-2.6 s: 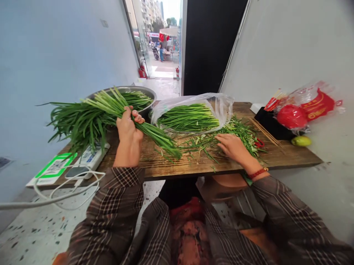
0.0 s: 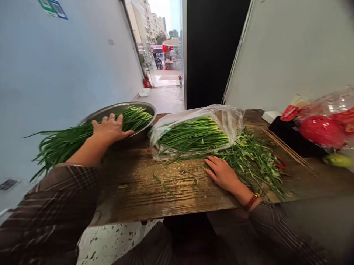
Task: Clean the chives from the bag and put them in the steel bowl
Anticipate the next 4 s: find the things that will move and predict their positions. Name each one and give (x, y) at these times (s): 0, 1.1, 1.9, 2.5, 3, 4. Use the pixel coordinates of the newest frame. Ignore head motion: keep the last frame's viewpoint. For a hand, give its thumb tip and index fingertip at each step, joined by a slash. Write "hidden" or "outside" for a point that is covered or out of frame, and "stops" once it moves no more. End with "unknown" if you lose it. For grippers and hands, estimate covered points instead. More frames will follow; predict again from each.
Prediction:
left hand: (136, 132)/(124, 118) (188, 140)/(186, 128) (187, 159)/(192, 145) (181, 163)/(193, 146) (181, 161)/(191, 150) (210, 149)/(208, 156)
right hand: (208, 170)/(204, 161) (237, 150)/(234, 152) (235, 127)/(232, 124) (220, 136)/(218, 136) (232, 129)/(228, 132) (216, 145)/(214, 132)

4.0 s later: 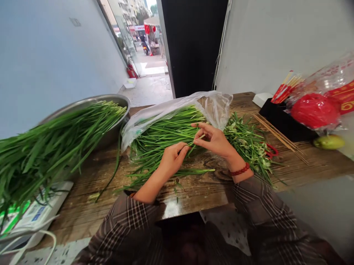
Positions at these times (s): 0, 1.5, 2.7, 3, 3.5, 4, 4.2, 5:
right hand: (194, 141)/(192, 126) (221, 122)/(220, 132) (203, 133)/(200, 134) (196, 140)/(196, 127) (193, 145)/(190, 128) (196, 146)/(191, 132) (199, 143)/(195, 130) (197, 144)/(195, 142)

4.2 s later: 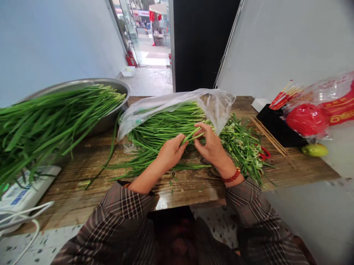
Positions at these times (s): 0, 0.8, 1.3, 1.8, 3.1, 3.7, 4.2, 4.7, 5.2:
small bunch of green chives: (183, 142) (182, 143) (178, 141) (171, 136) (168, 140) (176, 151) (175, 147) (179, 150) (177, 150)
left hand: (187, 143)/(183, 148) (187, 142)/(185, 148) (184, 140)/(183, 144) (177, 133)/(175, 141) (174, 136)/(174, 141) (188, 149)/(193, 146) (184, 146)/(181, 152) (188, 150)/(185, 154) (188, 150)/(185, 153)
right hand: (199, 139)/(196, 125) (197, 139)/(195, 138) (226, 120)/(221, 123) (229, 128)/(229, 123) (212, 140)/(215, 141) (199, 155)/(201, 149) (224, 143)/(222, 137) (197, 150)/(197, 150) (220, 137)/(218, 143)

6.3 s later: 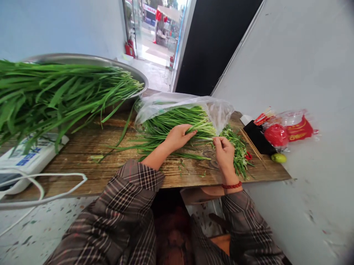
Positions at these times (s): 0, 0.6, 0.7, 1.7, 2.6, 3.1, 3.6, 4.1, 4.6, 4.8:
left hand: (196, 132)/(192, 137) (193, 132)/(189, 138) (193, 134)/(190, 139) (193, 137)/(191, 138) (195, 137)/(194, 134) (195, 137)/(193, 137) (200, 139)/(197, 143) (198, 140)/(195, 144) stops
right hand: (216, 139)/(213, 141) (201, 132)/(204, 126) (199, 135)/(204, 126) (204, 139)/(203, 136) (221, 143)/(219, 138) (210, 157)/(209, 158) (213, 141)/(213, 140) (206, 141)/(210, 135) (206, 142)/(207, 136) (217, 140)/(214, 138)

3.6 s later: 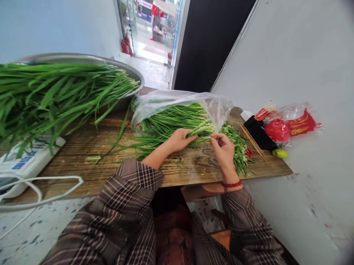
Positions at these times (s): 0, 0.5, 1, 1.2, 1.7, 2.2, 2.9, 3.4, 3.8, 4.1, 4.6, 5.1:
small bunch of green chives: (186, 135) (187, 137) (188, 137) (187, 137) (188, 138) (187, 136) (176, 123) (177, 123) (184, 133) (183, 132) (173, 123) (168, 119)
left hand: (197, 137)/(195, 141) (196, 138)/(193, 142) (196, 138)/(194, 142) (196, 138)/(192, 143) (195, 139)/(191, 143) (194, 136)/(190, 141) (185, 121)/(181, 127) (188, 120)/(188, 121) (195, 131)/(191, 136) (193, 131)/(188, 136) (185, 120)/(183, 120) (177, 113)/(175, 117)
right hand: (211, 138)/(211, 137) (204, 138)/(208, 132) (204, 140)/(205, 134) (215, 137)/(212, 135) (205, 141)/(203, 140) (219, 132)/(215, 139) (211, 130)/(210, 130) (212, 132)/(211, 130) (207, 132)/(205, 130) (213, 129)/(214, 127) (197, 135)/(192, 133) (190, 131)/(189, 131)

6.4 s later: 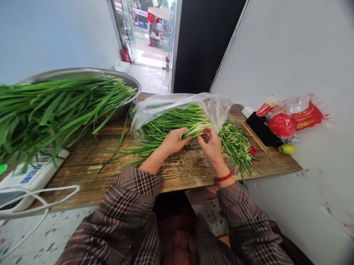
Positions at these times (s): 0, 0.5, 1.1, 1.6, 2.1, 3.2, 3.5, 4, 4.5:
small bunch of green chives: (183, 136) (183, 136) (184, 136) (185, 138) (184, 137) (230, 131) (238, 132) (220, 147) (131, 86)
left hand: (192, 137)/(187, 141) (192, 137)/(187, 141) (192, 137)/(191, 139) (194, 138)/(193, 141) (194, 139)/(192, 137) (163, 120)/(167, 117) (169, 119)/(170, 116) (231, 158)/(233, 129) (166, 88)/(162, 81)
right hand: (198, 137)/(201, 131) (212, 133)/(211, 130) (199, 134)/(199, 137) (205, 131)/(202, 137) (207, 135)/(202, 137) (306, 123)/(292, 131) (317, 121)/(296, 132) (278, 131)/(253, 143) (205, 159)/(204, 152)

